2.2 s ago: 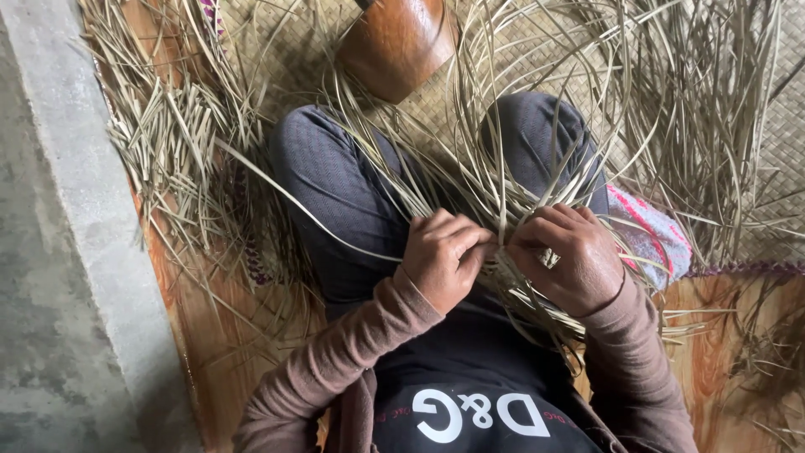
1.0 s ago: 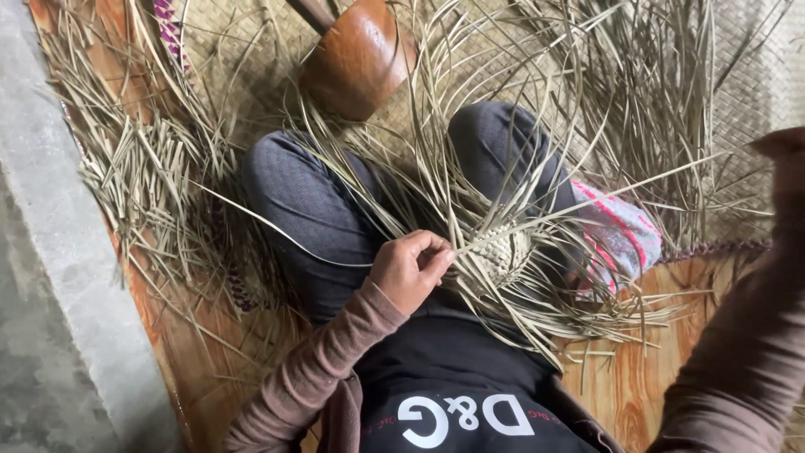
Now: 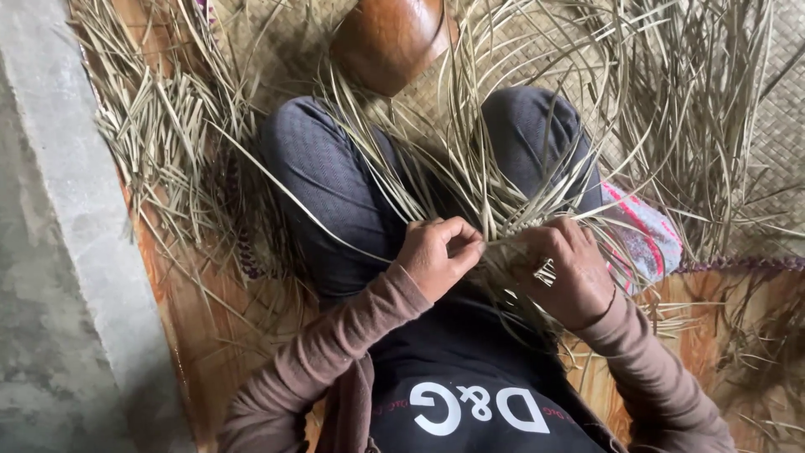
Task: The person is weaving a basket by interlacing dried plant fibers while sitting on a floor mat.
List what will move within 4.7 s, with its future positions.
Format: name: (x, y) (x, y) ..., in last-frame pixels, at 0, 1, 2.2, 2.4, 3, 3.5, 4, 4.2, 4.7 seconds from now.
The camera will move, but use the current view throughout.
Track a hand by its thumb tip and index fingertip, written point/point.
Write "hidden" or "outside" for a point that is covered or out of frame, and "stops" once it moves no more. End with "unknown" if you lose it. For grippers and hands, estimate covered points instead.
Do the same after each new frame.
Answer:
left hand: (480, 245)/(479, 246) (483, 240)/(489, 238) (484, 240)/(487, 235) (487, 243)/(489, 237) (493, 239)/(488, 236) (494, 235)/(485, 238) (496, 240)/(490, 233) (496, 241)/(489, 235) (500, 246)/(492, 236)
right hand: (513, 267)/(517, 233) (503, 266)/(497, 259) (507, 257)/(506, 259) (505, 275)/(504, 267) (516, 255)/(516, 251) (536, 174)/(550, 179) (527, 238)/(532, 226) (530, 222)/(524, 223) (504, 227)/(506, 219)

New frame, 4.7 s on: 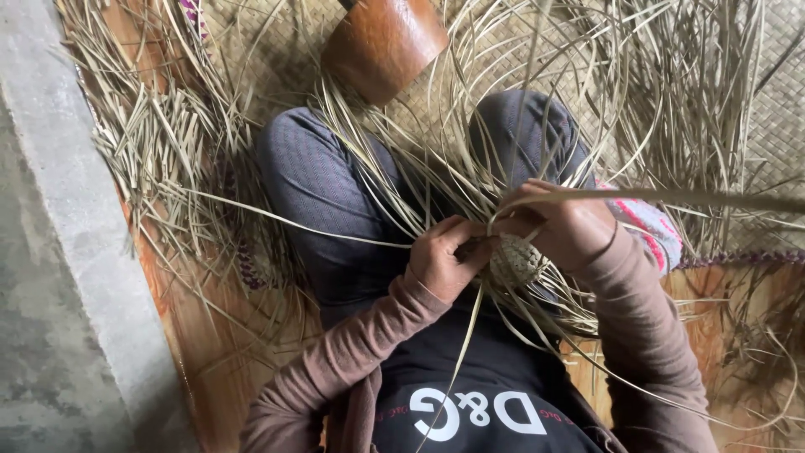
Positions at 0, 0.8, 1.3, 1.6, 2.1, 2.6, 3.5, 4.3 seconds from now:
partly woven fiber basket: (514, 259) (512, 261) (516, 260) (518, 266) (517, 270) (520, 257) (522, 262) (531, 253)
left hand: (496, 246)/(488, 236) (499, 243)/(487, 232) (497, 241)/(489, 238) (503, 248)/(487, 251) (499, 255)/(490, 255) (493, 248)/(482, 252) (492, 249)/(494, 250) (499, 251)/(490, 259)
right hand: (500, 227)/(501, 219) (502, 239)/(508, 226) (520, 254)/(520, 233) (526, 249)/(532, 237) (488, 233)/(478, 217) (579, 206)/(584, 213) (546, 257)/(546, 254) (507, 271)/(514, 278)

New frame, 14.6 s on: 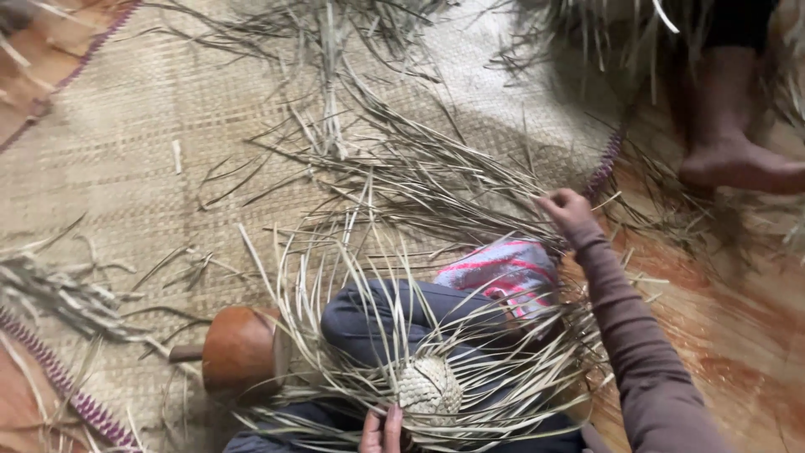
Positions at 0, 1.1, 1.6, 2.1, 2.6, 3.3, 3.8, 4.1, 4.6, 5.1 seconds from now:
partly woven fiber basket: (428, 388) (370, 426) stops
single long dried fiber strip: hidden (359, 431) (332, 366) (361, 310) (336, 406) (307, 336) (319, 304) (323, 339) (336, 325) (340, 287)
left hand: (394, 413)/(397, 419) (361, 432)/(348, 422) (322, 401)/(329, 404) outside (330, 417)/(326, 415) (210, 423)/(208, 424) (180, 445)/(190, 450) (330, 352)/(323, 340) (350, 344)/(351, 341) (288, 403)/(291, 393)
right hand: (538, 202)/(543, 204) (369, 438)/(369, 437) (349, 320)/(351, 318) (433, 161)/(445, 172) (342, 411)/(341, 402) (403, 266)/(401, 269) (415, 194)/(428, 201) (330, 340)/(329, 338) (332, 339)/(326, 336) (383, 197)/(390, 202)

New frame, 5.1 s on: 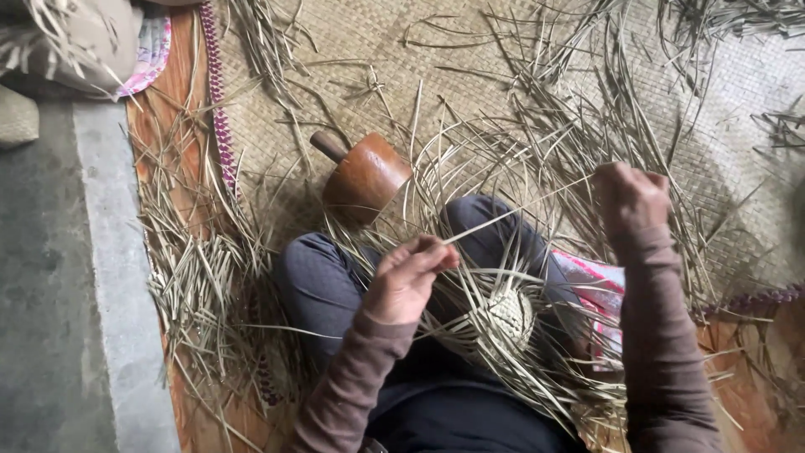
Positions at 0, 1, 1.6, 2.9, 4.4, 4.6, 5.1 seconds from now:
partly woven fiber basket: (507, 316) (507, 316) (507, 316) (461, 291) (463, 286) (463, 285) (471, 293)
single long dried fiber strip: (519, 209) (487, 266) (363, 280) (351, 291) (344, 307) stops
left hand: (439, 255)/(445, 251) (479, 285)/(481, 275) (214, 286)/(214, 287) (450, 290)/(450, 291) (455, 296)/(457, 296) (454, 296)/(456, 294) (454, 305)/(455, 305)
right hand: (598, 173)/(592, 182) (489, 287)/(492, 274) (507, 280)/(507, 278) (465, 298)/(464, 279) (464, 314)/(458, 306) (471, 310)/(464, 307) (485, 217)/(493, 181)

